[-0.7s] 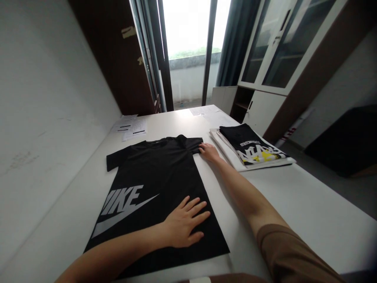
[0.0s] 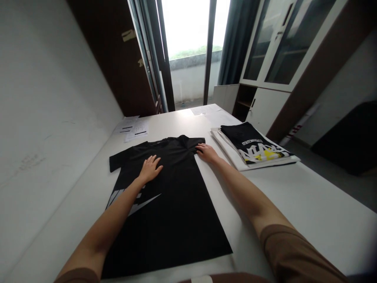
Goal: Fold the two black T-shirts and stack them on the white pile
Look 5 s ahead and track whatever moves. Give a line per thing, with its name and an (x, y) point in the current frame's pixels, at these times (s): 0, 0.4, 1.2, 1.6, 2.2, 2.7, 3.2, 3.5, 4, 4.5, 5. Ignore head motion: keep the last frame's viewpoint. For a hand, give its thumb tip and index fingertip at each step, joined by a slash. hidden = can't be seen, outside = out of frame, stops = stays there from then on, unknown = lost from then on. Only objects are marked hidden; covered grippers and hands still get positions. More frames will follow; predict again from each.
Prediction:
black Nike T-shirt: (163, 193) (162, 191) (161, 192) (161, 191) (162, 191) (162, 190) (163, 190) (162, 191) (161, 192) (158, 194) (156, 196)
left hand: (161, 165)/(159, 158) (139, 163)/(135, 158) (136, 163)/(132, 159) (143, 156)/(142, 152) (165, 154)/(163, 149) (152, 158)/(151, 154) (134, 177)/(132, 170) (136, 179)/(133, 171) (137, 179)/(138, 171) (145, 187)/(146, 177) (151, 217)/(153, 194)
right hand: (197, 151)/(195, 147) (198, 150)/(197, 145) (197, 151)/(199, 145) (197, 151)/(198, 146) (178, 163)/(176, 156) (182, 161)/(182, 154) (183, 160)/(182, 153) (180, 165)/(179, 157) (167, 187)/(162, 176) (164, 211)/(157, 192) (173, 219)/(165, 195)

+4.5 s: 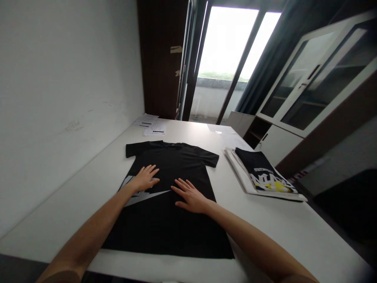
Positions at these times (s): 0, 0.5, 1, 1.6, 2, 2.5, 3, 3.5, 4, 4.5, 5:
left hand: (159, 181)/(160, 172) (162, 209)/(167, 189) (150, 199)/(153, 183) (151, 192)/(154, 179) (153, 187)/(155, 175) (159, 174)/(156, 164) (170, 181)/(171, 170) (144, 173)/(142, 164) (147, 176)/(145, 167) stops
right hand: (176, 207)/(171, 188) (184, 216)/(179, 193) (192, 227)/(186, 202) (190, 221)/(185, 200) (192, 200)/(188, 187) (195, 178)/(194, 170) (194, 170)/(195, 164) (196, 170)/(197, 163) (196, 171)/(198, 164) (202, 167)/(205, 163) (209, 163)/(211, 161)

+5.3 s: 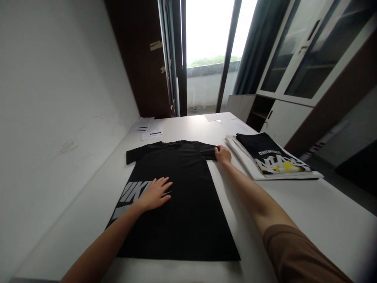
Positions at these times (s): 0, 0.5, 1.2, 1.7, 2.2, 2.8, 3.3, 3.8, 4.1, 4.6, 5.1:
black Nike T-shirt: (174, 191) (173, 192) (168, 193) (159, 192) (157, 193) (155, 193) (156, 193) (157, 192) (157, 192) (159, 195) (171, 189)
left hand: (171, 197)/(173, 184) (228, 238)/(237, 226) (195, 225)/(202, 222) (162, 233)/(173, 234) (161, 232)/(166, 232) (169, 235)/(170, 239) (172, 226)/(179, 219) (176, 231)/(183, 213) (177, 233)/(184, 213) (180, 244)/(190, 218) (198, 229)/(202, 209)
right hand: (217, 148)/(218, 147) (217, 146)/(222, 143) (198, 136)/(198, 131) unknown

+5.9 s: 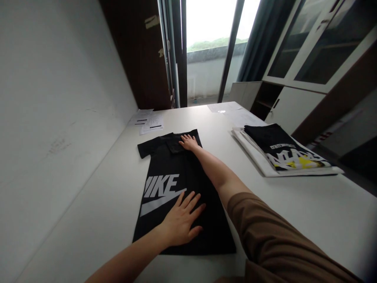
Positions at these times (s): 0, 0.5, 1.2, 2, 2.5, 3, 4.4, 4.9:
right hand: (179, 142)/(181, 136) (192, 140)/(196, 134) (174, 145)/(175, 143) (192, 143)/(194, 138) (195, 138)/(198, 133) (184, 145)/(187, 139) (148, 153)/(150, 145) (149, 147)/(151, 146)

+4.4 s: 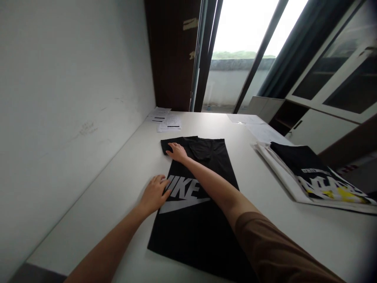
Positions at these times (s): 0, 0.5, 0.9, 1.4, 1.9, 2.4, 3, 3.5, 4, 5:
black Nike T-shirt: (200, 193) (200, 195) (200, 195) (212, 199) (217, 195) stops
left hand: (170, 189)/(171, 183) (167, 200)/(163, 200) (166, 205)/(167, 202) (189, 219)/(191, 216) (228, 233)/(235, 223) (242, 248)/(242, 243) (237, 252)/(243, 243) stops

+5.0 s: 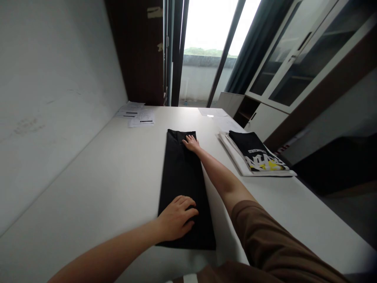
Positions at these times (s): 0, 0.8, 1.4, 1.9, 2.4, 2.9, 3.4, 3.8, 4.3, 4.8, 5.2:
left hand: (193, 224)/(199, 215) (198, 231)/(206, 212) (197, 224)/(205, 210) (199, 217)/(206, 209) (198, 218)/(205, 211) (187, 214)/(198, 199) (183, 214)/(194, 198) (188, 224)/(202, 206) (190, 227)/(204, 209) (188, 224)/(202, 208) (161, 193)/(177, 188)
right hand: (183, 141)/(186, 137) (176, 138)/(177, 132) (169, 137)/(170, 132) (168, 135)/(169, 131) (182, 138)/(181, 134) (201, 173)/(196, 164) (200, 188)/(194, 177) (199, 186)/(192, 177) (183, 165)/(179, 155) (189, 169)/(183, 162) (220, 204)/(209, 193)

